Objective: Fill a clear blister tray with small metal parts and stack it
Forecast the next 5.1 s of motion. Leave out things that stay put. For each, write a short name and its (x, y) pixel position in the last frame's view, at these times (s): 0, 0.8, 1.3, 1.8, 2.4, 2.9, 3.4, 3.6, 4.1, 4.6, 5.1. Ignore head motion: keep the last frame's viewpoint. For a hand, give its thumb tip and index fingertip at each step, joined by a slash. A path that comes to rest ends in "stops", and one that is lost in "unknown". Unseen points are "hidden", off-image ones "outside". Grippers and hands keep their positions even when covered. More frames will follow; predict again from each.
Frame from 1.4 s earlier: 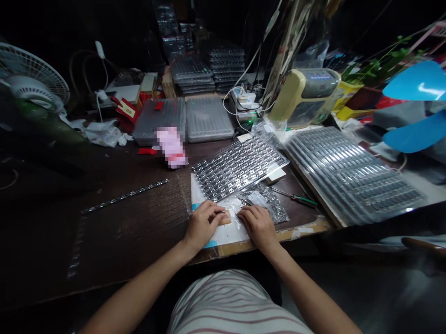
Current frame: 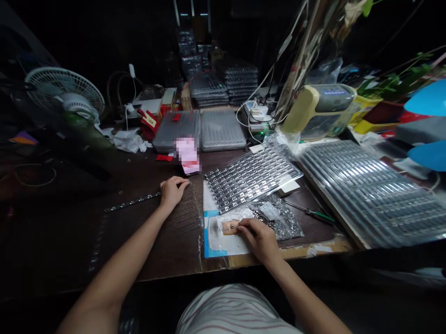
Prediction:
small square metal part: hidden (208, 172) (214, 215) (231, 225) (235, 227) (233, 225) (224, 222) (224, 222) (240, 226) (240, 227) (179, 190)
left hand: (187, 182)/(188, 182) (206, 173)/(207, 174) (216, 218)/(215, 214) (228, 225)/(231, 222) (233, 228)/(235, 226) (229, 225)/(233, 224) (223, 222)/(225, 219) (222, 222)/(225, 219) (241, 227)/(244, 224) (241, 228)/(244, 227) (184, 191)/(185, 191)
right hand: (241, 225)/(239, 227) (232, 226)/(230, 227) (232, 227)/(228, 225) (252, 227)/(249, 220) (258, 225)/(257, 217) (260, 220)/(256, 219) (231, 226)/(229, 225) (234, 226)/(231, 221) (255, 221)/(253, 220) (258, 221)/(252, 217) (236, 225)/(235, 226)

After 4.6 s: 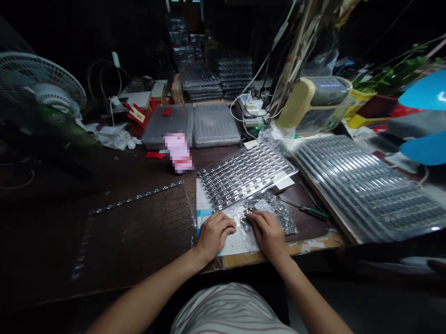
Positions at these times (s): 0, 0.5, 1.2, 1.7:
small square metal part: (233, 226) (169, 189) (137, 198) (134, 202)
left hand: (234, 227)/(237, 226) (174, 190)/(176, 189) (143, 196)/(145, 194) (202, 170)/(203, 171)
right hand: (252, 219)/(246, 215) (229, 224)/(228, 225) (226, 225)/(222, 221) (249, 220)/(247, 220)

